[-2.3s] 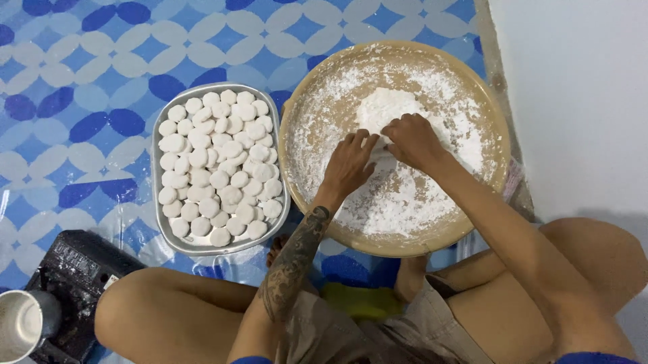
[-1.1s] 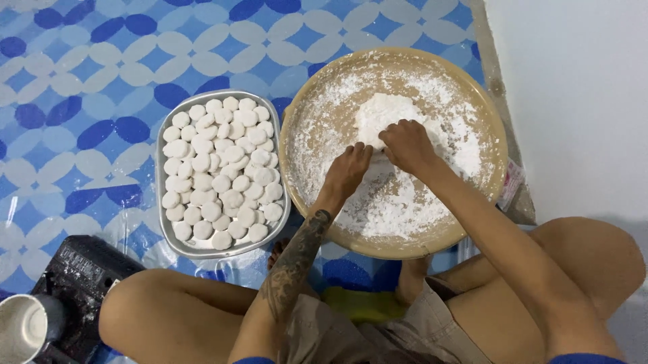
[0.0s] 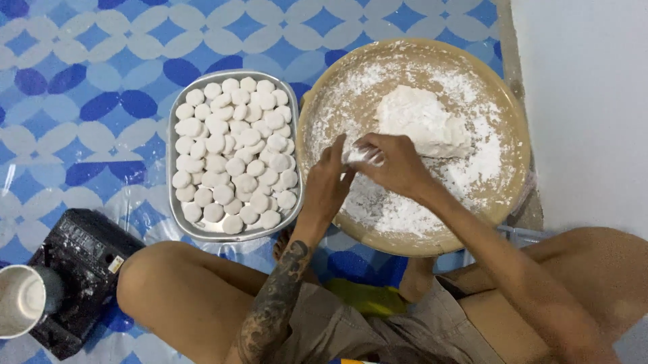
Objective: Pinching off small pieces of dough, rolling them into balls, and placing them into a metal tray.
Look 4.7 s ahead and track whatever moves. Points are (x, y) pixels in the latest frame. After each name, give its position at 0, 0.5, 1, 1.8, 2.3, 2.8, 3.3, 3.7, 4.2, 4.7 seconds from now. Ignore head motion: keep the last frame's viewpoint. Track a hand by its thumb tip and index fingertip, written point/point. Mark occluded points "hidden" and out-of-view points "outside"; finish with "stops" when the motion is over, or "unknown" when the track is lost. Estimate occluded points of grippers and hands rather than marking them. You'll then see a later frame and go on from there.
small white dough piece: (356, 156) (350, 154) (346, 165) (350, 159) (354, 160) (350, 154) (351, 144) (350, 155) (352, 147) (346, 150)
left hand: (352, 168)/(343, 135) (349, 172)/(341, 132) (319, 166)/(313, 137) (317, 164)/(313, 138) (316, 163)/(313, 140) (313, 167)/(311, 142) (309, 172)/(308, 147) (314, 173)/(312, 149) stops
right hand: (353, 165)/(356, 148) (351, 163)/(355, 143) (352, 164)/(348, 160) (350, 164)/(350, 157) (357, 165)/(354, 156) (356, 154)/(356, 152) (346, 149)/(348, 139) (357, 156)/(357, 156) (353, 154)/(351, 141) (346, 151)/(348, 149)

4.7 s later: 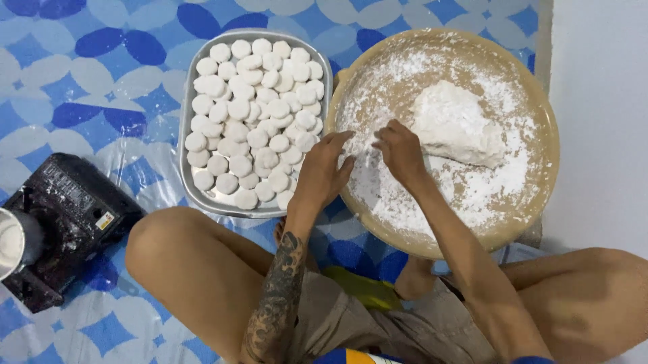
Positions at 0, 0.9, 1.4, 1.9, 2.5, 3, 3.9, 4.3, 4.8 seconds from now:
small white dough piece: (374, 140) (377, 147) (402, 148) (408, 145) (411, 145) (408, 146) (413, 140) (417, 141) (419, 143)
left hand: (351, 157)/(353, 132) (371, 163)/(371, 129) (393, 160)/(395, 143) (399, 149)/(401, 136) (410, 153)/(410, 131) (403, 149)/(400, 141) (408, 147)/(406, 140) (408, 143)/(414, 134) (422, 157)/(427, 130)
right hand: (374, 140)/(376, 138) (378, 152)/(388, 135) (412, 150)/(419, 145) (408, 155)/(420, 143) (407, 156)/(418, 142) (408, 158)/(422, 144) (414, 145)/(422, 139) (421, 145)/(428, 136) (416, 149)/(426, 132)

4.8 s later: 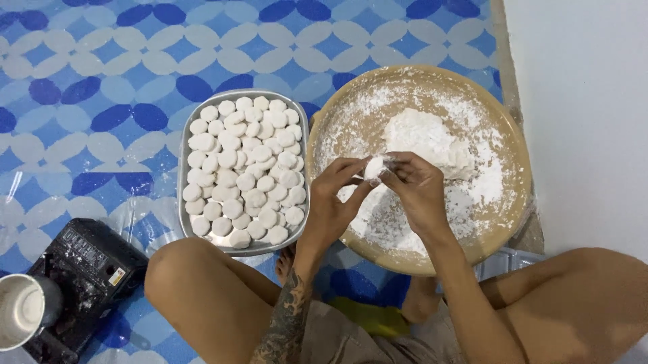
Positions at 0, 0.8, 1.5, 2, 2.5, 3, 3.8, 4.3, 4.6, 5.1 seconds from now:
left hand: (376, 180)/(375, 156) (362, 177)/(371, 157) (361, 174)/(368, 155) (368, 177)/(368, 163) (366, 175)/(366, 157) (369, 177)/(365, 157) (373, 176)/(366, 150) (368, 174)/(368, 158) stops

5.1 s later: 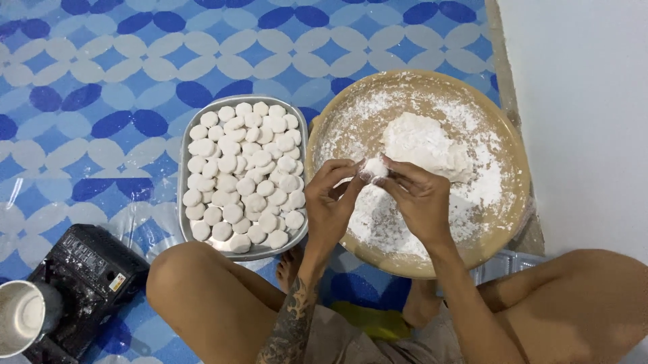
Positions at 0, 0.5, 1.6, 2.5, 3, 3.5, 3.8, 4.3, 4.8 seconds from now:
right hand: (378, 183)/(382, 166) (386, 172)/(391, 165) (386, 171)/(394, 162) (386, 173)/(393, 163) (380, 176)/(389, 170) stops

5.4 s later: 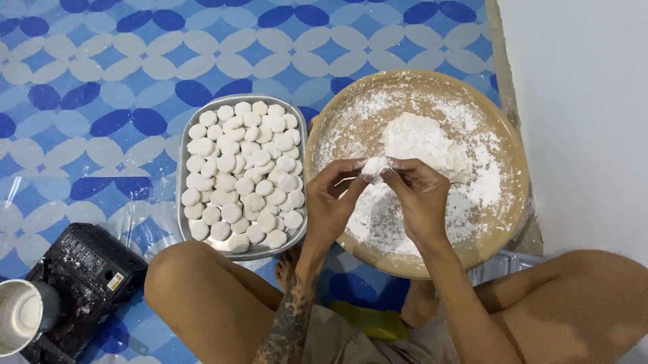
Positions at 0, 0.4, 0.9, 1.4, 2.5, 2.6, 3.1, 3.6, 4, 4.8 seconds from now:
left hand: (369, 176)/(362, 166) (367, 172)/(364, 163) (367, 174)/(367, 168) (367, 176)/(366, 170) (371, 179)/(363, 166) (367, 176)/(363, 167) (368, 177)/(368, 169) (371, 183)/(379, 170) (371, 181)/(372, 166) (373, 181)/(368, 165)
right hand: (382, 170)/(389, 164) (377, 175)/(385, 162) (389, 168)/(385, 167) (388, 174)/(395, 168) (377, 179)/(381, 172) (375, 180)/(377, 170) (375, 180)/(376, 171) (383, 173)/(391, 154) (389, 169)/(392, 160) (378, 180)/(382, 167)

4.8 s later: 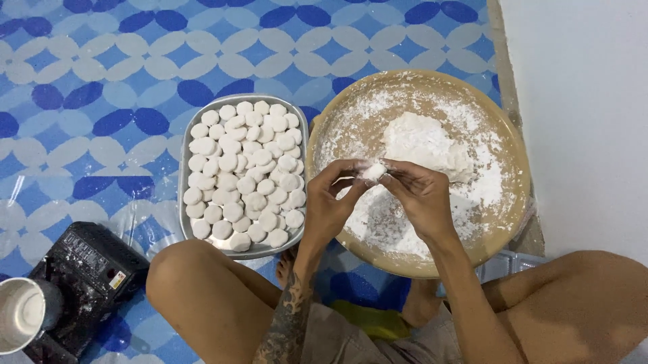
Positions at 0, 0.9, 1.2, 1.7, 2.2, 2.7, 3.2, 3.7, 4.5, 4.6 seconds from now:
left hand: (373, 179)/(368, 164) (364, 173)/(357, 155) (376, 178)/(373, 164) (369, 177)/(365, 168) (364, 171)/(362, 159) (364, 179)/(366, 164) (373, 184)/(370, 165) (375, 187)/(368, 165) (355, 171)/(353, 164) (360, 173)/(354, 165)
right hand: (379, 179)/(382, 166) (381, 174)/(382, 155) (384, 172)/(388, 164) (380, 173)/(388, 159) (378, 177)/(383, 165) (378, 180)/(383, 171) (379, 177)/(387, 170) (380, 175)/(382, 168) (364, 180)/(360, 174) (369, 187)/(380, 165)

